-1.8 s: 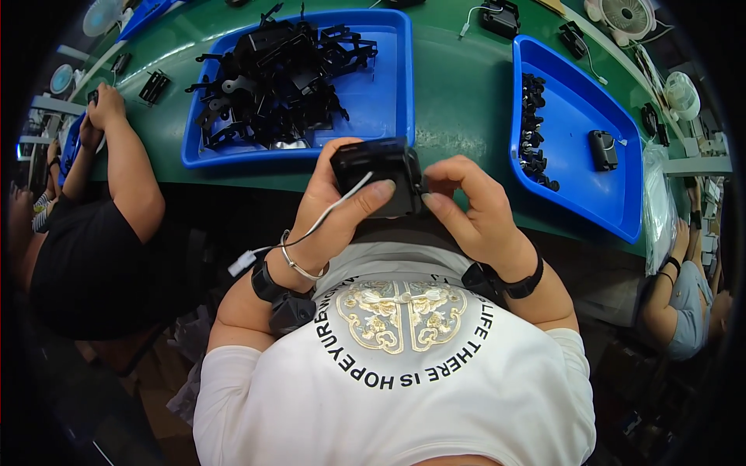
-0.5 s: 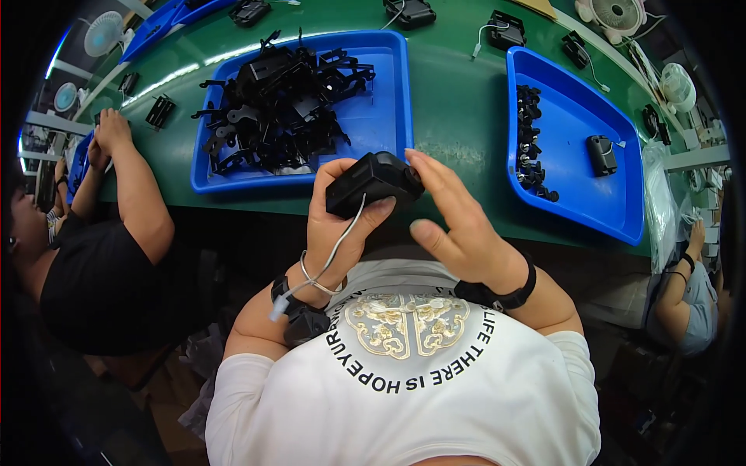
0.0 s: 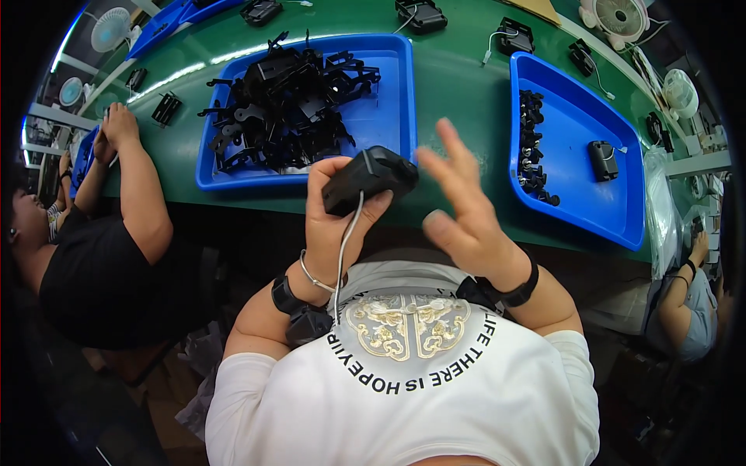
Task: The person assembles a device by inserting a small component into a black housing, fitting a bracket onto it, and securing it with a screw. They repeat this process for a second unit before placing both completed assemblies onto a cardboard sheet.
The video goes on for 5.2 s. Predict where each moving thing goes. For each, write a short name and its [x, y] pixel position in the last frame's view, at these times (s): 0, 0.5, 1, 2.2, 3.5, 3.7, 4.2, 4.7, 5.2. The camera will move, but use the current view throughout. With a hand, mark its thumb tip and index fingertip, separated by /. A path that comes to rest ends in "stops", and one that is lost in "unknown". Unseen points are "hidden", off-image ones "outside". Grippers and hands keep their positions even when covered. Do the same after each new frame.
black housing with bracket and white cable: [369, 181] [367, 186] [358, 173] [373, 179] [437, 193] [429, 194] [429, 194] [460, 86] [419, 18]
left hand: [384, 195]/[352, 166] [387, 197]/[355, 167] [385, 189]/[349, 160] [392, 197]/[358, 158] [396, 191]/[412, 170] [387, 182]/[410, 167] [385, 183]/[407, 166] [394, 168]/[413, 135] [383, 249]/[406, 215]
right hand: [431, 240]/[422, 161] [436, 228]/[414, 166] [438, 218]/[415, 150] [458, 199]/[443, 135] [471, 194]/[460, 160] [467, 192]/[455, 159] [462, 194]/[451, 164] [484, 81]/[461, 70] [433, 15]/[428, 22]

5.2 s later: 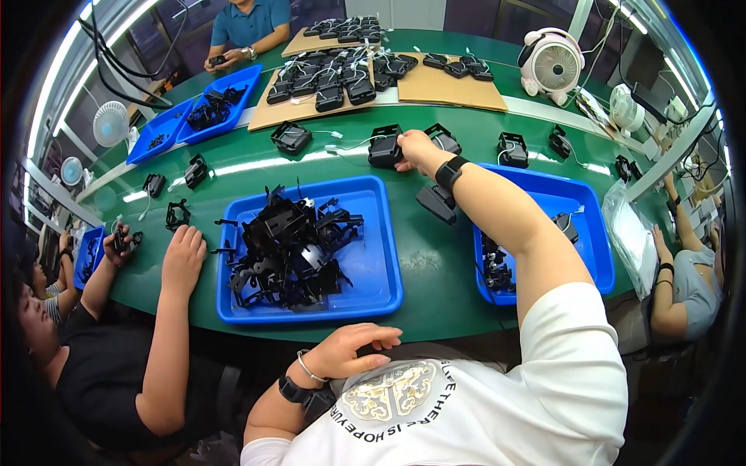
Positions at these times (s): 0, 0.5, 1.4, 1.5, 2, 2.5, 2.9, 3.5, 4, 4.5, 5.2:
black housing with bracket and white cable: [386, 149] [407, 149] stops
black housing with white cable: hidden hidden [393, 68] [401, 64] [427, 64] [387, 293] [373, 332] [359, 332] [365, 330] [392, 345] [373, 330]
black slotted metal bracket: hidden hidden hidden hidden hidden hidden hidden [375, 223] [410, 308] [425, 365] [378, 369]
black slotted metal bracket: hidden hidden hidden hidden hidden hidden hidden [345, 218] [362, 253] stops
left hand: [385, 359]/[399, 331] [373, 359]/[392, 337] [357, 363]/[384, 350] [359, 361]/[386, 349] [373, 343]/[393, 314] [365, 304]/[365, 255] [358, 332]/[360, 297] [349, 336]/[351, 305] [351, 322]/[360, 304] [383, 339]/[382, 319] [372, 355]/[361, 302]
right hand: [397, 137]/[394, 144] [423, 99]/[425, 100] [391, 65]/[396, 65] [401, 61]/[405, 62] [430, 47]/[426, 45] [385, 275]/[367, 258] [355, 214]/[357, 199] [383, 239]/[367, 209] [435, 330]/[411, 332] [432, 371]/[423, 363] [401, 366]/[400, 362]

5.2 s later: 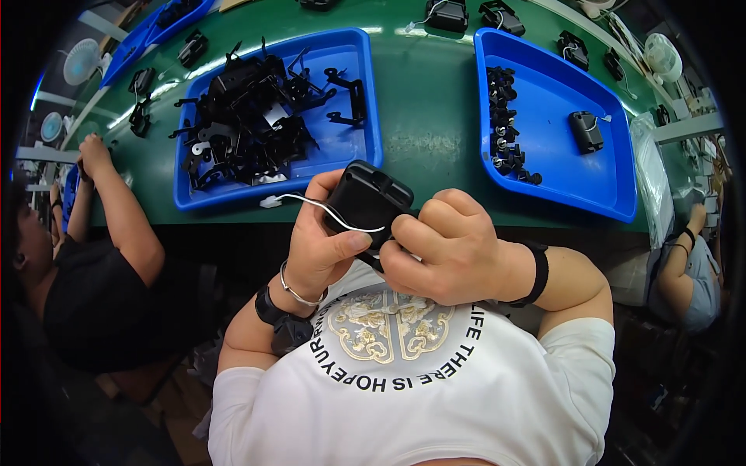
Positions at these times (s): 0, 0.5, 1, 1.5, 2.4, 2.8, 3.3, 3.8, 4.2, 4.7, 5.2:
black housing with white cable: [368, 204] [366, 196] [383, 212] [385, 213] [389, 221] [386, 219] [381, 213] [385, 211] [383, 208] [384, 210] [349, 176]
black slotted metal bracket: [373, 260] [368, 246] [395, 260] [396, 261] [405, 262] [397, 258] [394, 252] [398, 251] [396, 247] [400, 247] [384, 203]
black knob screw: hidden [546, 175] [536, 171] [556, 146] [433, 217] [426, 219] [425, 211] [425, 209] [426, 204] [423, 204] [386, 172]
left hand: [366, 239]/[353, 166] [379, 220]/[351, 159] [392, 237]/[375, 166] [392, 244]/[380, 174] [404, 253]/[392, 181] [404, 239]/[390, 182] [402, 234]/[387, 180] [401, 234]/[385, 178] [403, 233]/[387, 176] [403, 231]/[384, 172] [376, 198]/[342, 156]
right hand: [404, 258]/[404, 251] [406, 256]/[403, 250] [544, 179]/[540, 162] [554, 165]/[549, 146] [429, 229]/[434, 207] [422, 219]/[437, 207] [425, 211]/[433, 206] [424, 214]/[432, 204] [423, 214]/[431, 197] [420, 201]/[427, 193] [428, 244]/[405, 167]

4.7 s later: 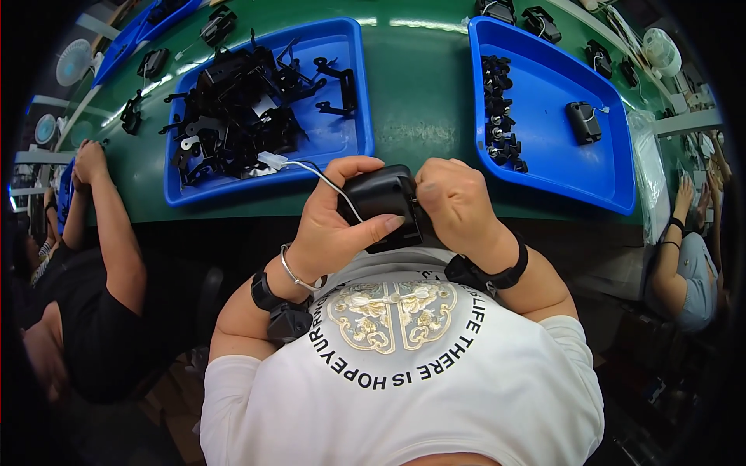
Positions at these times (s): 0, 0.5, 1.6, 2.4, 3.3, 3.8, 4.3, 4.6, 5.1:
black housing with white cable: [378, 203] [341, 168] [325, 165] [324, 164] [330, 165] [372, 215] [389, 243] [393, 222] [369, 207]
black slotted metal bracket: [394, 240] [378, 195] [360, 196] [362, 194] [371, 194] [401, 259] [364, 218] [381, 178] [360, 162]
black knob screw: [417, 196] [380, 162] [361, 155] [361, 153] [367, 152] [390, 198] hidden hidden hidden
black knob screw: hidden hidden hidden hidden hidden hidden [511, 158] [522, 136] [413, 210]
left hand: [397, 224]/[378, 164] [369, 191]/[335, 148] [355, 182]/[313, 146] [357, 180]/[318, 145] [357, 183]/[315, 146] [386, 253]/[379, 178] [384, 255]/[383, 202] [383, 220]/[383, 179] [356, 195]/[358, 167]
right hand: [415, 193]/[422, 185] [423, 236]/[399, 158] [410, 224]/[380, 154] [424, 217]/[374, 155] [384, 202]/[373, 143] [396, 229]/[383, 182] [522, 151]/[524, 138] [530, 143]/[531, 132] [426, 220]/[426, 202]

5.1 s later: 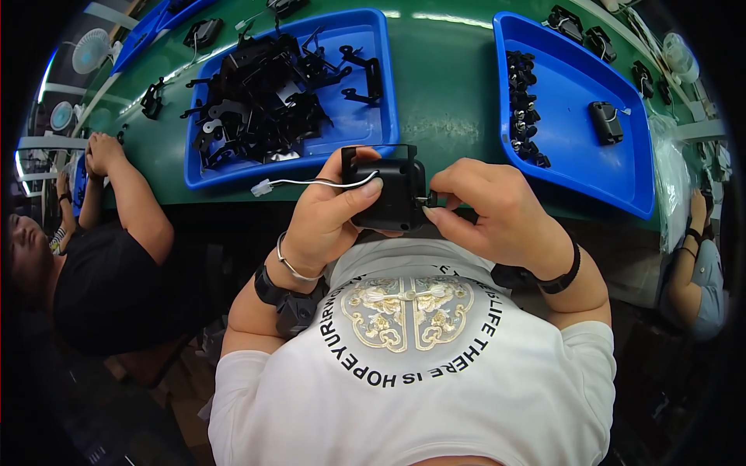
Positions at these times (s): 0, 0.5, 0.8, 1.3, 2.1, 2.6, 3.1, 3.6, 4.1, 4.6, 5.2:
black housing with white cable: [387, 195] [382, 192] [378, 186] [374, 185] [375, 177] [394, 191] [360, 168] [351, 154] [346, 149] [351, 159] [397, 170]
black slotted metal bracket: [379, 149] [378, 152] [368, 150] [370, 151] [369, 148] [390, 182] [338, 175] [331, 156] [324, 152] [335, 166] [361, 166]
black knob screw: [431, 199] [429, 196] [422, 188] [422, 184] [422, 168] [413, 161] [402, 152] [389, 140] [384, 134] [391, 138] hidden
left hand: [374, 182]/[377, 154] [381, 192]/[373, 151] [378, 190]/[364, 147] [377, 193]/[356, 148] [383, 188]/[357, 144] [402, 215]/[390, 169] [383, 185]/[347, 148] [373, 171]/[337, 140] [374, 169]/[333, 140] [377, 172]/[336, 142] [391, 219]/[350, 138]
right hand: [444, 210]/[444, 192] [428, 206]/[437, 192] [425, 189]/[430, 173] [416, 189]/[425, 175] [422, 172]/[422, 166] [435, 148]/[426, 167] [419, 216]/[406, 144] [411, 215]/[400, 142] [415, 209]/[394, 136] [407, 215]/[397, 132] [422, 172]/[414, 128]

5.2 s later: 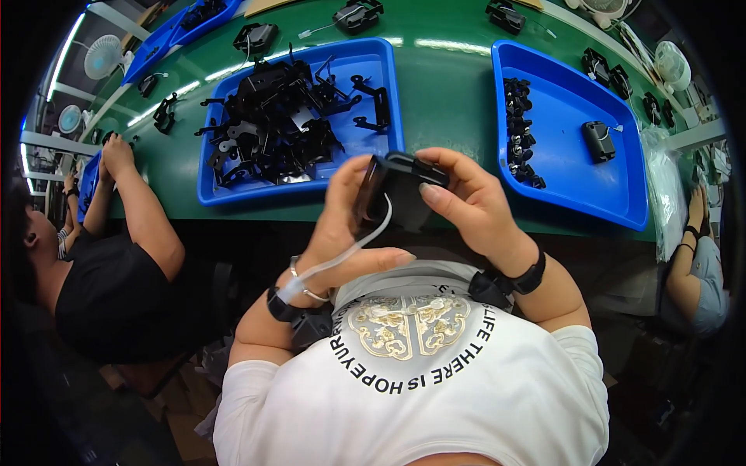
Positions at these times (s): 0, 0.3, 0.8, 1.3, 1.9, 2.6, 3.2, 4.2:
black housing with white cable: [404, 192] [407, 232] [392, 218] [399, 220] [396, 215] [407, 222] [426, 196] [418, 176]
black slotted metal bracket: [372, 189] [373, 244] [376, 241] hidden hidden [379, 245] [431, 151] [422, 135]
black knob screw: hidden [415, 198] [399, 185] [403, 186] [403, 183] [414, 192] hidden [385, 171]
left hand: [399, 237]/[362, 162] [405, 265]/[406, 196] [399, 241]/[391, 197] [403, 238]/[398, 199] [385, 225]/[395, 201] [400, 247]/[405, 200] [391, 211]/[404, 156] [381, 164]/[393, 141]
right hand: [427, 194]/[420, 154] [428, 222]/[411, 186] [423, 240]/[415, 179] [412, 246]/[413, 171] [424, 246]/[420, 170] [458, 203]/[442, 148] [463, 198]/[445, 157] [462, 180]/[449, 144]

